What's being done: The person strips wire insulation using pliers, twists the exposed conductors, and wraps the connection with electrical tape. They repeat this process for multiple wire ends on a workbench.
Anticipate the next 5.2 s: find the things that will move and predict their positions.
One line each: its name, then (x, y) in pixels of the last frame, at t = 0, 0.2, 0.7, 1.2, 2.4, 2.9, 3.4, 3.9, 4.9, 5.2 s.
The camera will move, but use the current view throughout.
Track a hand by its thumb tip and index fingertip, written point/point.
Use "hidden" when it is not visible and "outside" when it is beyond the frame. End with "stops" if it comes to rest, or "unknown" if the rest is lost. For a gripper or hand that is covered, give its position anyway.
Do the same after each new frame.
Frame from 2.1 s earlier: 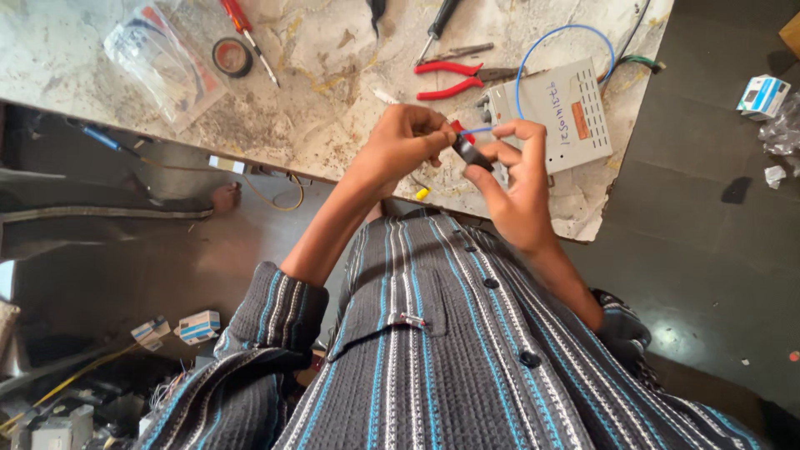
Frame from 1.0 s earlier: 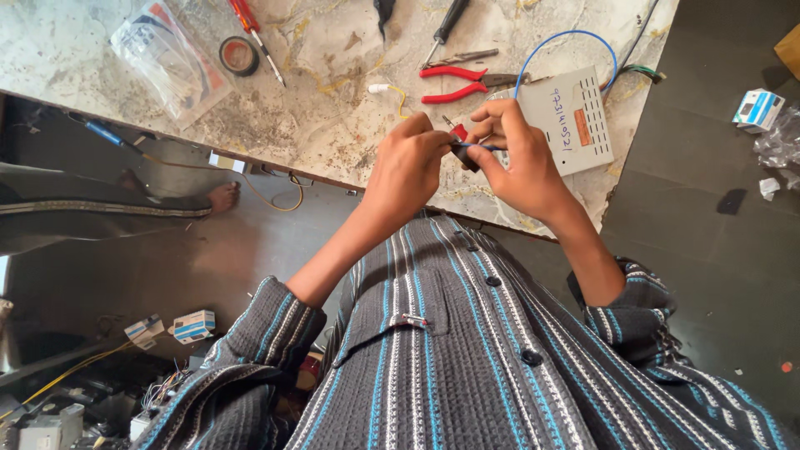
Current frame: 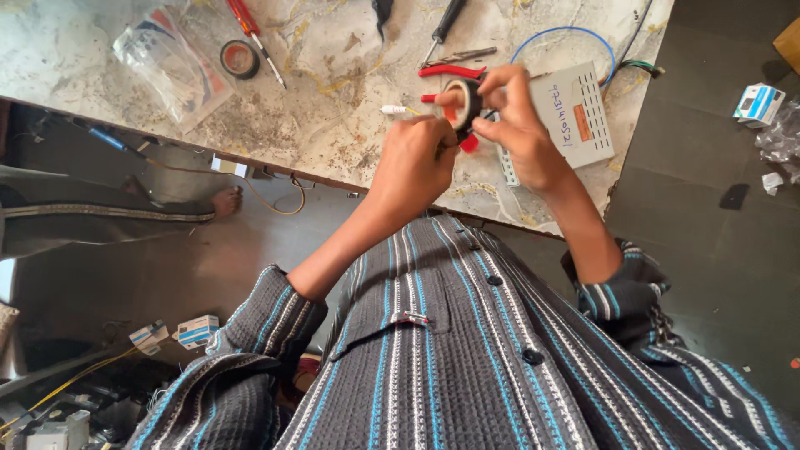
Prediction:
black electrical tape roll: (461, 108) (448, 155) (460, 146) (466, 137) hidden hidden hidden hidden (461, 143) (461, 143)
wire harness with blue lead and yellow and white plugs: (450, 138) (451, 131) (441, 134) (445, 125) (450, 144) (451, 111) (468, 95) (463, 107) (435, 78) (423, 82)
left hand: (449, 143)/(449, 144) (436, 137)/(441, 129) (434, 133)/(433, 133) (442, 126)/(441, 122) (452, 143)/(444, 149) (442, 99)/(448, 103) (452, 76)/(456, 82) (450, 79)/(453, 90) (437, 80)/(413, 87) (413, 54)/(423, 83)
right hand: (476, 129)/(485, 92) (456, 135)/(469, 112) (453, 151)/(463, 136) (456, 142)/(463, 126) (451, 150)/(454, 149) (451, 108)/(455, 110) (466, 99)/(470, 101) (465, 109)/(464, 111) (456, 92)/(447, 62) (450, 84)/(443, 74)

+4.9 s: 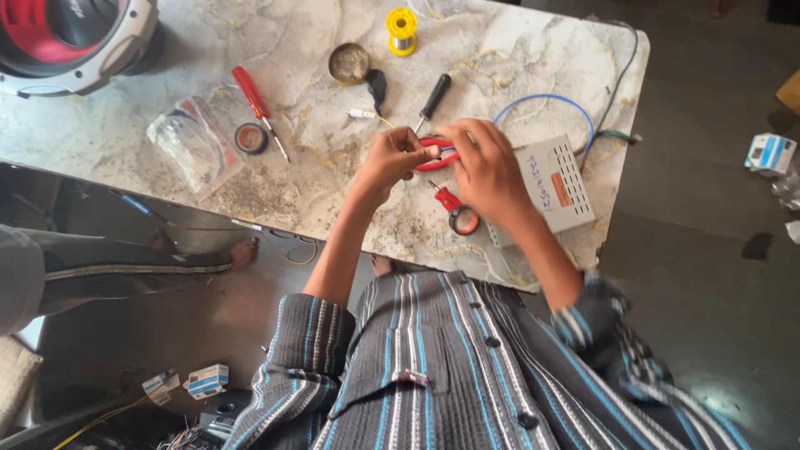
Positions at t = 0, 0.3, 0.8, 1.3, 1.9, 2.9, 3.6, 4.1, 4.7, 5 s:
wire harness with blue lead and yellow and white plugs: (438, 150) (426, 153) (451, 158) (443, 156) (442, 161) (446, 164) (447, 161) (452, 155) (446, 159) (457, 161)
left hand: (439, 149)/(417, 155) (416, 129)/(426, 152) (444, 172)/(450, 159) (437, 168)/(438, 144) (436, 171)/(437, 145) (442, 172)/(448, 164) (439, 151)/(443, 156) (446, 153)/(445, 154) (418, 138)/(441, 143) (443, 140)/(438, 134)
right hand: (457, 163)/(448, 140) (451, 156)/(445, 148) (461, 152)/(462, 163) (468, 157)/(463, 155) (455, 166)/(455, 156) (458, 158)/(458, 157) (460, 153)/(456, 158) (461, 159)/(466, 156) (456, 171)/(460, 167) (468, 168)/(473, 166)

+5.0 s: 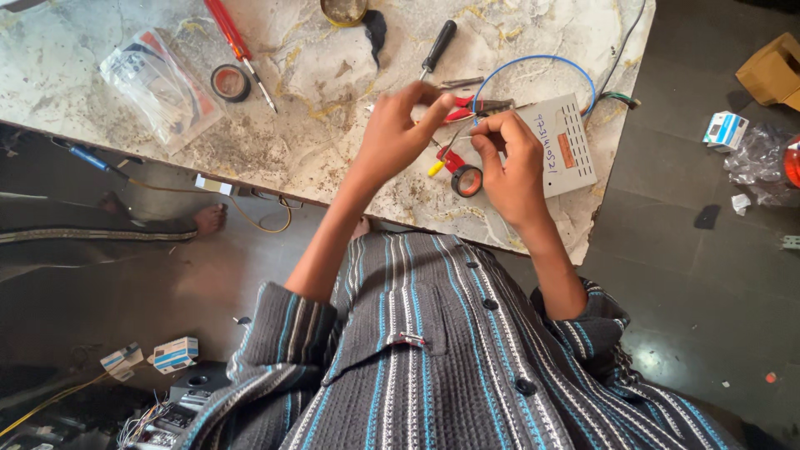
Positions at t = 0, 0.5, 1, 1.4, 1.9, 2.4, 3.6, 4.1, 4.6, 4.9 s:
wire harness with blue lead and yellow and white plugs: (465, 129) (492, 126) (507, 138) (512, 142) (520, 155) (513, 156) (465, 150) (463, 152) (477, 157) (484, 155)
left hand: (451, 104)/(444, 98) (481, 122)/(474, 87) (501, 136)/(508, 114) (509, 129)/(515, 125) (514, 159)/(530, 139) (512, 142)/(513, 143) (458, 146)/(460, 140) (469, 153)/(469, 154) (474, 152)/(476, 151) (480, 156)/(482, 162)
right hand: (476, 137)/(482, 134) (510, 130)/(510, 134) (521, 144)/(518, 145) (531, 146)/(520, 146) (535, 156)/(521, 154) (531, 163)/(529, 168) (469, 147)/(475, 148) (474, 146)/(473, 144) (480, 152)/(484, 154) (488, 147)/(492, 149)

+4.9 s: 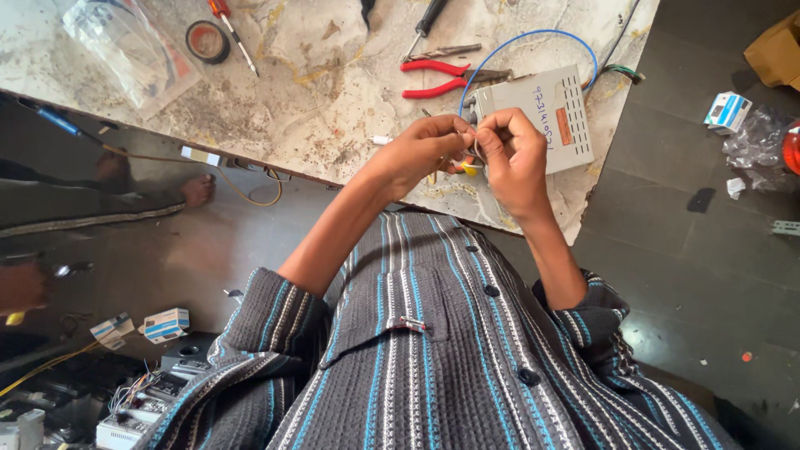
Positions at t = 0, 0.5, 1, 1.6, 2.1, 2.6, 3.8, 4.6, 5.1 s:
wire harness with blue lead and yellow and white plugs: (474, 138) (475, 139) (478, 136) (479, 136) (476, 137) (474, 140) (492, 154) stops
left hand: (470, 139)/(472, 146) (475, 137)/(474, 142) (476, 134)/(473, 137) (476, 135)/(476, 137) (472, 135)/(470, 137) (470, 135)/(470, 136) (483, 165)/(480, 152) (481, 170)/(485, 157) (478, 173)/(480, 160)
right hand: (478, 129)/(482, 132) (482, 127)/(482, 128) (485, 126)/(499, 114) (488, 126)/(504, 120) (493, 133)/(487, 126) (484, 134)/(487, 130) (498, 159)/(505, 155) (500, 163)/(506, 160) (497, 169)/(504, 154)

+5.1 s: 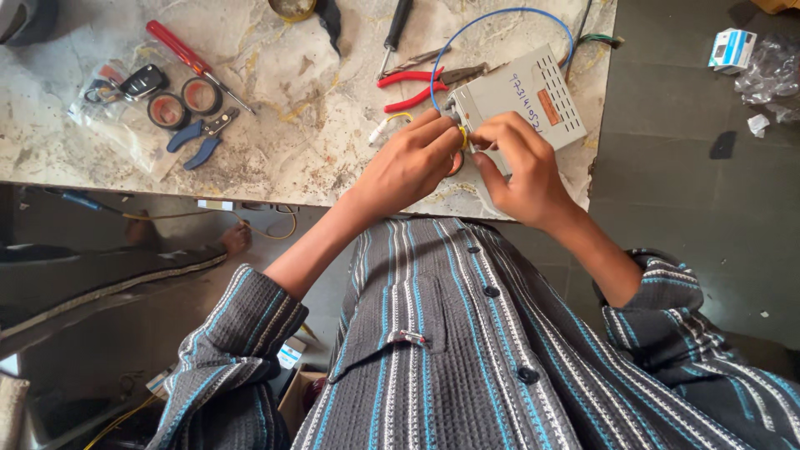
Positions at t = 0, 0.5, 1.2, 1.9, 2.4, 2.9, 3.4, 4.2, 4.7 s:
wire harness with blue lead and yellow and white plugs: (469, 144) (469, 146) (462, 148) (435, 129) (429, 127) (429, 139) (429, 127) (429, 122) (425, 118)
left hand: (458, 162)/(456, 149) (454, 172)/(458, 155) (460, 158)/(453, 148) (422, 120)/(429, 126) (417, 119)/(422, 127) (422, 125)/(425, 129) (418, 117)/(424, 128) (428, 129)/(410, 104) (424, 127)/(409, 100)
right hand: (477, 154)/(481, 138) (462, 160)/(465, 157) (468, 147)/(469, 155) (450, 127)/(445, 117) (443, 129)/(445, 121) (449, 137)/(449, 142) (450, 127)/(442, 121) (444, 123)/(446, 116) (438, 122)/(433, 108)

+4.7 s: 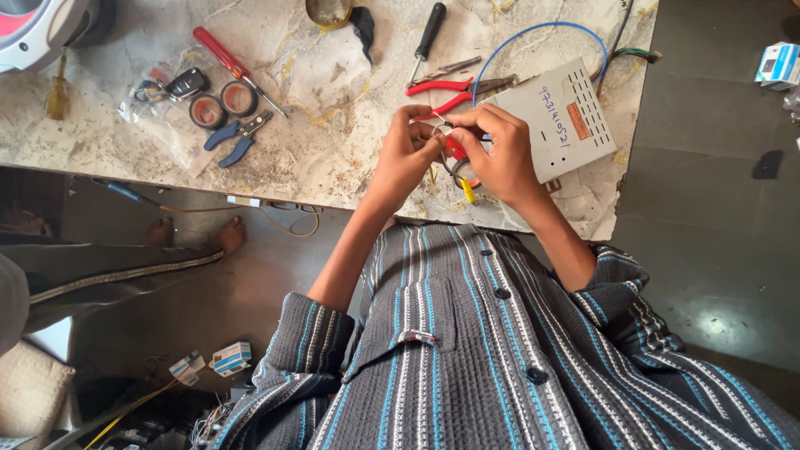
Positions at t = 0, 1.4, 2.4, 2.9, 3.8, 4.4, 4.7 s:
black electrical tape roll: (468, 174) (468, 174) (472, 171) (483, 172) (476, 165) (478, 167) (495, 168)
wire harness with blue lead and yellow and white plugs: (444, 127) (449, 131) (442, 139) (471, 149) (463, 149) (468, 150) (470, 162)
left hand: (443, 136)/(429, 109) (448, 139)/(445, 131) (438, 137)/(434, 144) (469, 154)/(468, 146) (464, 155)/(464, 142) (466, 149)/(465, 145) (474, 162)/(477, 154)
right hand: (457, 131)/(452, 118) (463, 129)/(463, 128) (480, 178)/(480, 170) (476, 176)/(475, 172) (474, 166)/(469, 161) (482, 175)/(474, 173) (504, 167)/(492, 163)

